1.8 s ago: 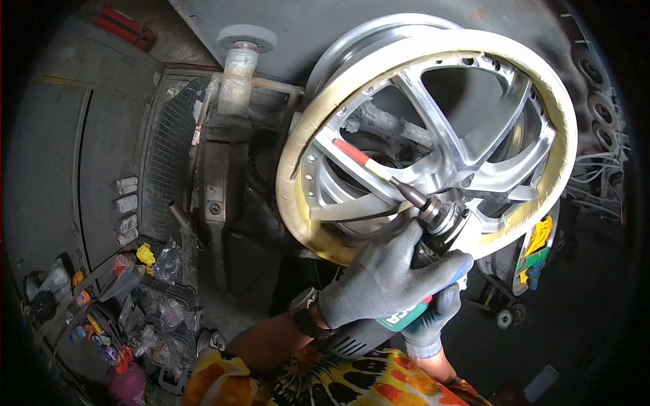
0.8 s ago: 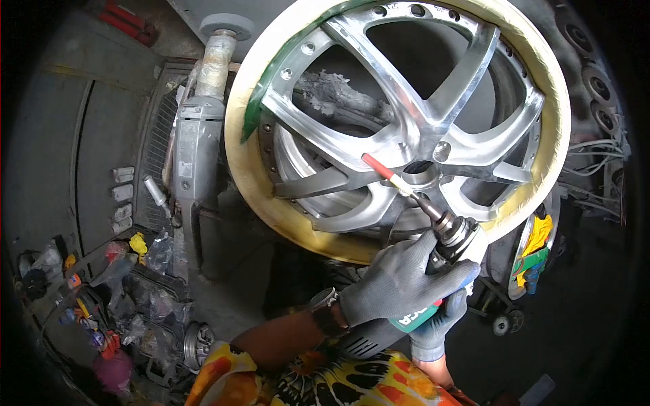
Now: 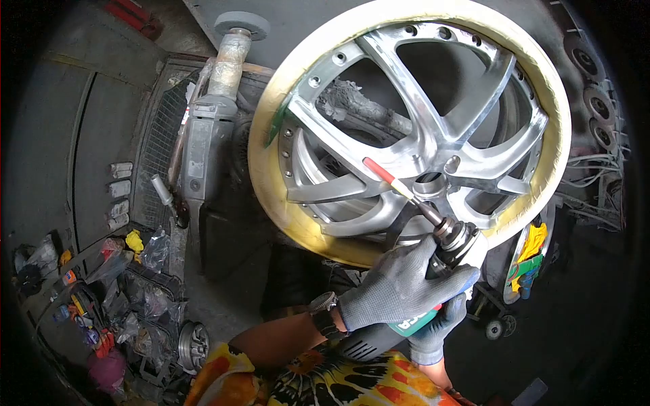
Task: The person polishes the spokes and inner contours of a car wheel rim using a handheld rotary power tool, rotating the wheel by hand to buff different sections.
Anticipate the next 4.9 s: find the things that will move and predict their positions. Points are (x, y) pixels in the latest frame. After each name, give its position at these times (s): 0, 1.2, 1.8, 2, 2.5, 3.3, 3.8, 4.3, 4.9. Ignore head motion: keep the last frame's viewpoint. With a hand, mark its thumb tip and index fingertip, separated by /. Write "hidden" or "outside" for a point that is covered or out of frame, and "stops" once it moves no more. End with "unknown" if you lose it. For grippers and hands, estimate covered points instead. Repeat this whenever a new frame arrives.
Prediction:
rotary power tool with red polishing tip: (451, 256) (414, 209) (440, 255) (449, 262) (467, 262) hidden hidden hidden hidden
left hand: (461, 281)/(452, 236) (416, 252)/(437, 220) (443, 290)/(459, 261) (459, 283)/(453, 256) (465, 288)/(478, 273) (394, 147)/(435, 78) (373, 115)/(425, 58) (371, 109)/(424, 51) (404, 225)/(411, 214)
right hand: (456, 297)/(449, 257) (418, 258)/(412, 221) (451, 295)/(430, 259) (456, 296)/(441, 263) (465, 297)/(455, 261) unknown

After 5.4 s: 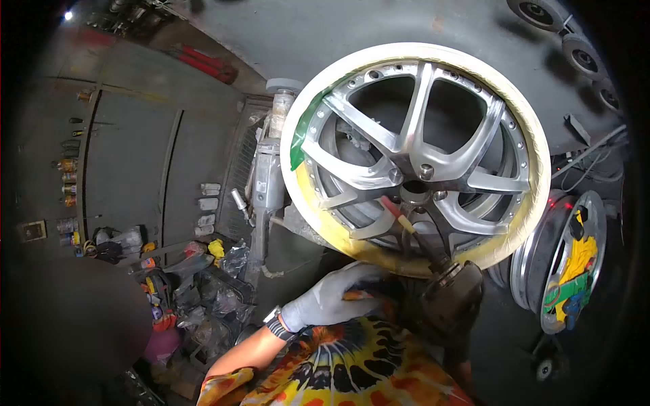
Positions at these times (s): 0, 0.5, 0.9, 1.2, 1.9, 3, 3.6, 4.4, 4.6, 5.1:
rotary power tool with red polishing tip: hidden (403, 276) (375, 292) (360, 291) (332, 265) (370, 284) (286, 237) (302, 232) (310, 231) (318, 227)
left hand: (375, 303)/(384, 268) (374, 297)/(408, 251) (339, 298)/(376, 285) (325, 295)/(356, 287) (297, 279)/(353, 253) (354, 265)/(381, 279) (304, 191)/(332, 235) (330, 197)/(345, 217) (334, 199)/(354, 219) (343, 197)/(373, 210)

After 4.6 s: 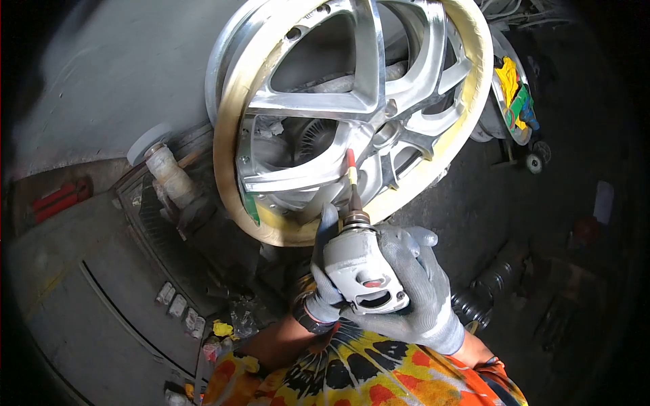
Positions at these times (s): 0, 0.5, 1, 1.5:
rotary power tool with red polishing tip: (361, 264) (360, 252) (346, 275) (355, 262)
left hand: (331, 210)/(370, 209) (339, 200)/(370, 183) (311, 223)/(359, 203) (350, 206)/(339, 178)
right hand: (358, 308)/(381, 240) (357, 291)/(384, 225) (350, 317)/(364, 255) (360, 300)/(377, 238)

